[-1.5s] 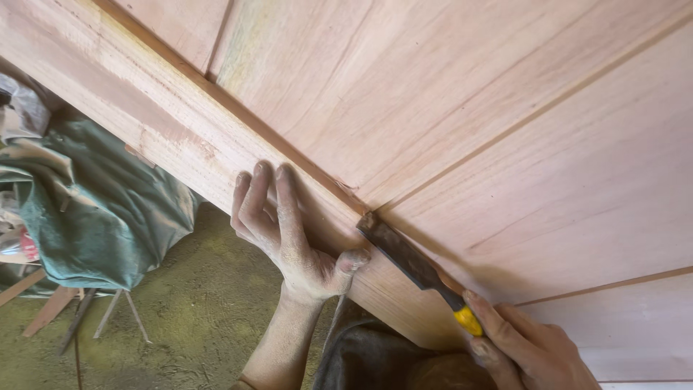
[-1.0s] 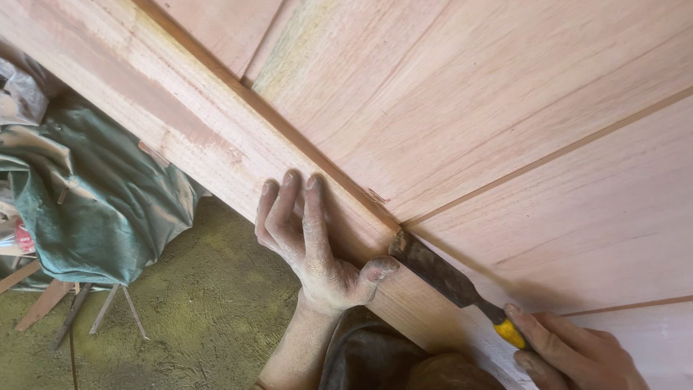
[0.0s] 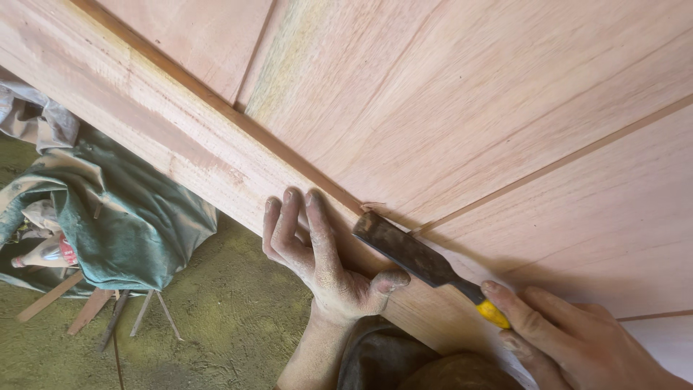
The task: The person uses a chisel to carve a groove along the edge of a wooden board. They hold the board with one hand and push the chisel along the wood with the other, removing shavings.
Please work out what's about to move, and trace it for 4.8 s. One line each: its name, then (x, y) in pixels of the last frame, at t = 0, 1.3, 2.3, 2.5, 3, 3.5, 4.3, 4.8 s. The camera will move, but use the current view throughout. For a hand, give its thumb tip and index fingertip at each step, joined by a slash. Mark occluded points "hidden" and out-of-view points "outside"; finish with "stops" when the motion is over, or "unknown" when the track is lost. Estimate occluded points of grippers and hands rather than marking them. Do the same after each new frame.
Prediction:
chisel with black and yellow handle: (455, 280) (424, 247) (399, 220) (420, 233) (372, 202) (407, 243) (427, 278) (397, 251)
left hand: (396, 280)/(316, 195) (401, 281)/(319, 206) (396, 285)/(331, 208) (396, 282)/(332, 206) (390, 277)/(333, 205) (387, 276)/(328, 209) (384, 272)/(321, 213) (387, 276)/(326, 214)
right hand: (503, 342)/(483, 281) (489, 320)/(475, 258) (464, 295)/(447, 228) (460, 290)/(448, 229) (431, 280)/(414, 208) (453, 313)/(445, 250) (463, 337)/(455, 278) (447, 322)/(438, 260)

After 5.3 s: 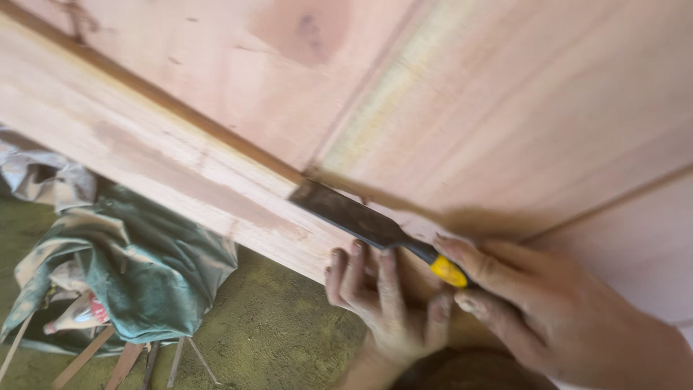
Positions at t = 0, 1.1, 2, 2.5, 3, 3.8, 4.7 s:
chisel with black and yellow handle: (412, 245) (575, 331) (547, 329) (561, 336) (550, 326) (528, 323) (445, 267)
left hand: (440, 299)/(387, 250) (552, 352)/(463, 296) (545, 358)/(461, 300) (527, 349)/(444, 289) (511, 332)/(410, 278) (490, 315)/(369, 262) (381, 268)/(262, 241)
right hand: (484, 317)/(459, 251) outside/(636, 338) outside/(594, 333) outside/(609, 340) (625, 387)/(606, 329) outside/(589, 334) (538, 350)/(504, 277)

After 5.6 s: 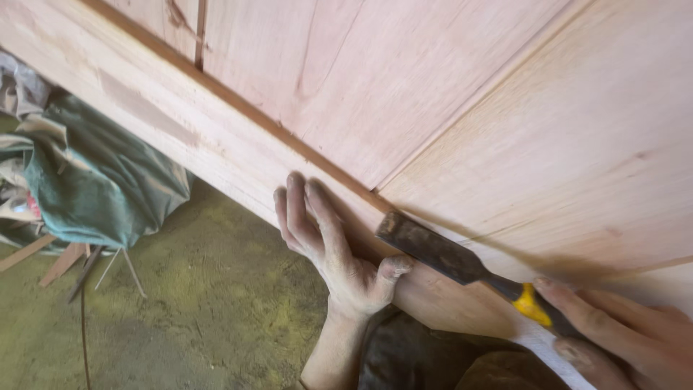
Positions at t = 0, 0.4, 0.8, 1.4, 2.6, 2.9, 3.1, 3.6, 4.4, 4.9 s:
chisel with black and yellow handle: (489, 280) (484, 284) (496, 297) (425, 239) (413, 119) (555, 300) (557, 325) (546, 319) (537, 320) (518, 305)
left hand: (400, 263)/(311, 188) (395, 258)/(314, 187) (375, 248)/(292, 178) (326, 214)/(247, 143) (213, 114)/(191, 55) (105, 76)/(78, 29) (383, 253)/(340, 211) (485, 314)/(398, 252) (462, 307)/(378, 232) (439, 285)/(347, 209)
right hand: (556, 345)/(546, 287) (548, 355)/(535, 291) (550, 362)/(535, 293) (495, 299)/(484, 238) (465, 199)/(469, 123) (612, 385)/(606, 315) outside/(609, 340) (610, 380)/(599, 329) (588, 383)/(575, 329) (574, 370)/(561, 313)

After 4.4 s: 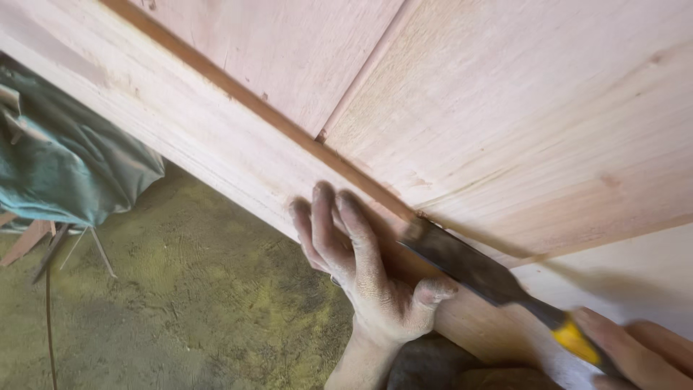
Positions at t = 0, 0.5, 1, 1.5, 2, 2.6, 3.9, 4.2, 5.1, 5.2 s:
chisel with black and yellow handle: (531, 303) (510, 287) (536, 296) (510, 267) (496, 263) (454, 243) (542, 292) (528, 297) (635, 367) (640, 367)
left hand: (441, 289)/(341, 197) (413, 261)/(303, 169) (420, 271)/(305, 170) (428, 269)/(312, 171) (430, 257)/(313, 170) (425, 263)/(304, 171) (469, 306)/(336, 178) (439, 292)/(322, 175) outside/(506, 308) (600, 385)/(497, 302)
right hand: (584, 372)/(572, 313) (570, 358)/(558, 296) (574, 351)/(565, 280) (574, 342)/(568, 268) (568, 346)/(558, 273) (527, 323)/(512, 257) (596, 355)/(585, 289) (600, 386)/(588, 306) outside/(684, 380) outside/(686, 373)

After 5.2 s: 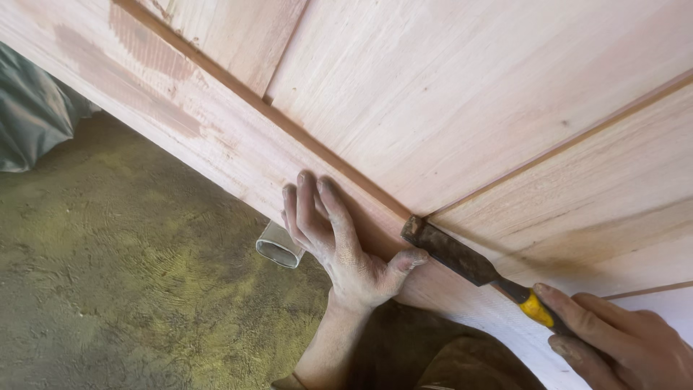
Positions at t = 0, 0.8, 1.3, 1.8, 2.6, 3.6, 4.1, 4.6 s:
chisel with black and yellow handle: (501, 283) (479, 287) (425, 247) (378, 214) (384, 221) (373, 218) (256, 124) (439, 289)
left hand: (415, 259)/(324, 185) (386, 234)/(277, 164) (324, 194)/(212, 133) (273, 163)/(161, 108) (269, 162)/(154, 103) (244, 157)/(116, 94) (146, 84)/(10, 39) (372, 244)/(265, 167)
right hand: (550, 346)/(537, 282) (530, 346)/(517, 291) (481, 313)/(466, 253) (435, 288)/(424, 225) (434, 290)/(417, 224) (424, 285)/(405, 219) (321, 201)/(302, 140) (485, 354)/(476, 295)

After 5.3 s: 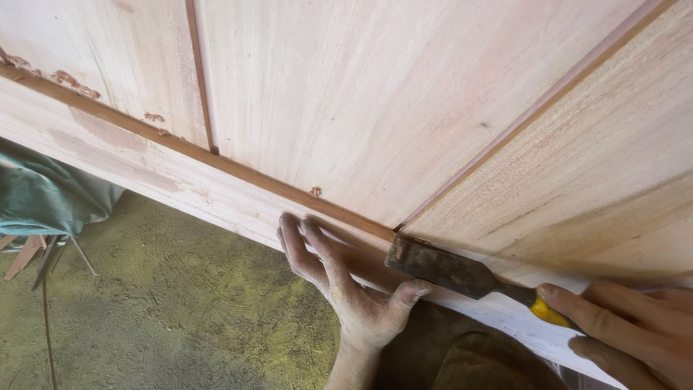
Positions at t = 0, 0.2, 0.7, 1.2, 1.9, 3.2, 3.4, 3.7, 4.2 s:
chisel with black and yellow handle: (506, 289) (485, 281) (437, 260) (459, 270) (427, 261) (503, 324) (499, 346) (529, 378) (525, 338)
left hand: (424, 288)/(307, 227) (414, 293)/(296, 226) (370, 268)/(263, 211) (325, 246)/(219, 191) (325, 256)/(225, 193) (283, 67)/(252, 43) (283, 85)/(263, 71) (296, 95)/(266, 81) (300, 87)/(267, 56)
right hand: (577, 347)/(546, 287) (559, 338)/(531, 278) (504, 323)/(473, 260) (505, 331)/(483, 270) (473, 328)/(451, 259) (513, 375)/(529, 336) (502, 381)/(521, 349) (501, 382)/(521, 358) (504, 349)/(540, 340)

